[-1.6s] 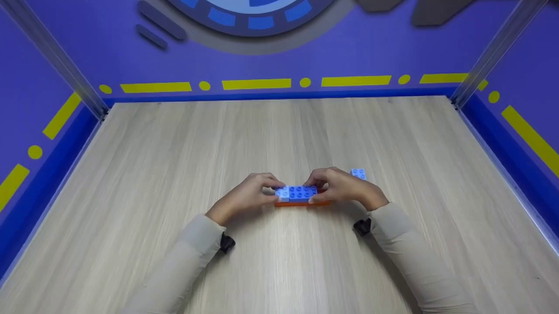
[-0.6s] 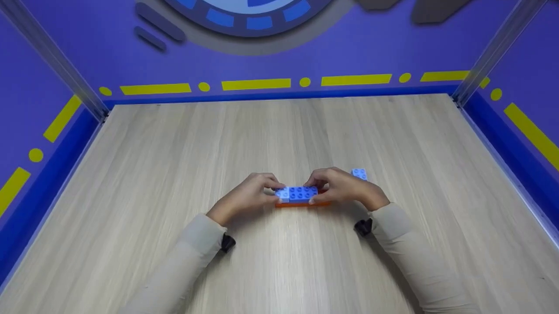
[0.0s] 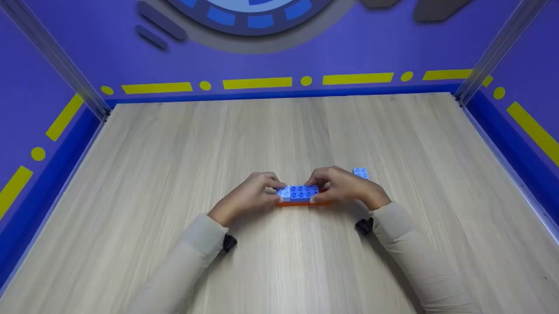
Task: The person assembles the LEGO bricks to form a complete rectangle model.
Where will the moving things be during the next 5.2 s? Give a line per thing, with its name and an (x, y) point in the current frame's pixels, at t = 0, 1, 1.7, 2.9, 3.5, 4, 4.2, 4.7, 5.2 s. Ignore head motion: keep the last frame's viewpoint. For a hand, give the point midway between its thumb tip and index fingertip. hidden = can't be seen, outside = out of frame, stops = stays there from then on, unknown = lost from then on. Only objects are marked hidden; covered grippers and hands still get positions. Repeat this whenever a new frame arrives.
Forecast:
right hand: (313, 198) (313, 198) (312, 198) (313, 197) (321, 188) (332, 181) (336, 180) (343, 177) (351, 177)

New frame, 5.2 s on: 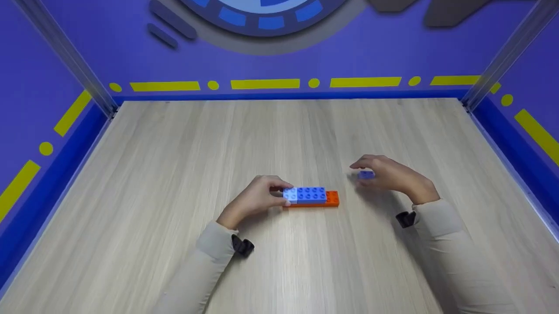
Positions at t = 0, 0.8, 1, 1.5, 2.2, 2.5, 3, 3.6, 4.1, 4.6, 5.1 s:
small light blue square brick: (367, 175) (366, 178) (366, 177) (366, 177) (363, 177) (360, 177) (356, 177) (350, 177) (347, 177) (343, 179) (339, 181)
right hand: (359, 179) (368, 180) (368, 181) (368, 182) (365, 182) (362, 182) (358, 182) (353, 181) (349, 182) (345, 183) (342, 185)

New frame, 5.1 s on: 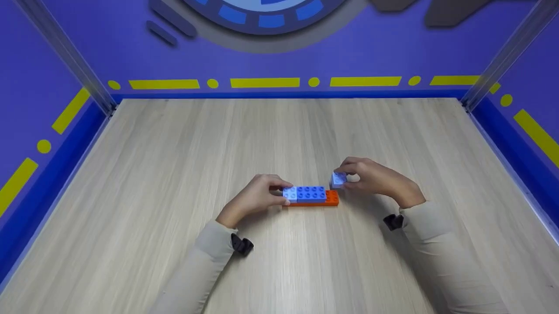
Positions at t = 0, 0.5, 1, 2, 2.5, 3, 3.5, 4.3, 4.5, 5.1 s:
small light blue square brick: (339, 180) (336, 182) (334, 185) (332, 190) stops
right hand: (341, 184) (339, 187) (336, 190) (335, 195) stops

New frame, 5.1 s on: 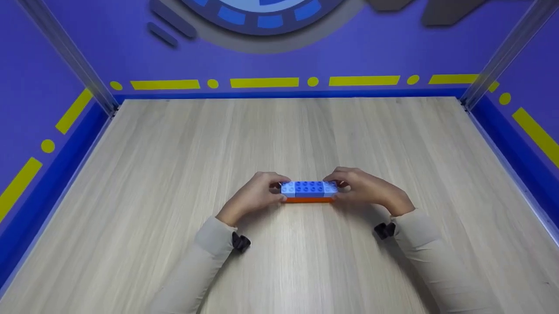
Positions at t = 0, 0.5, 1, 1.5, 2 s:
orange and blue LEGO assembly: (309, 192) (307, 179) (306, 167) (306, 164) (307, 162)
small light blue square brick: (330, 188) (328, 174) (326, 162) (325, 159) (325, 157)
left hand: (292, 193) (288, 178) (286, 167) stops
right hand: (332, 194) (332, 178) (330, 164) (330, 161) (331, 159)

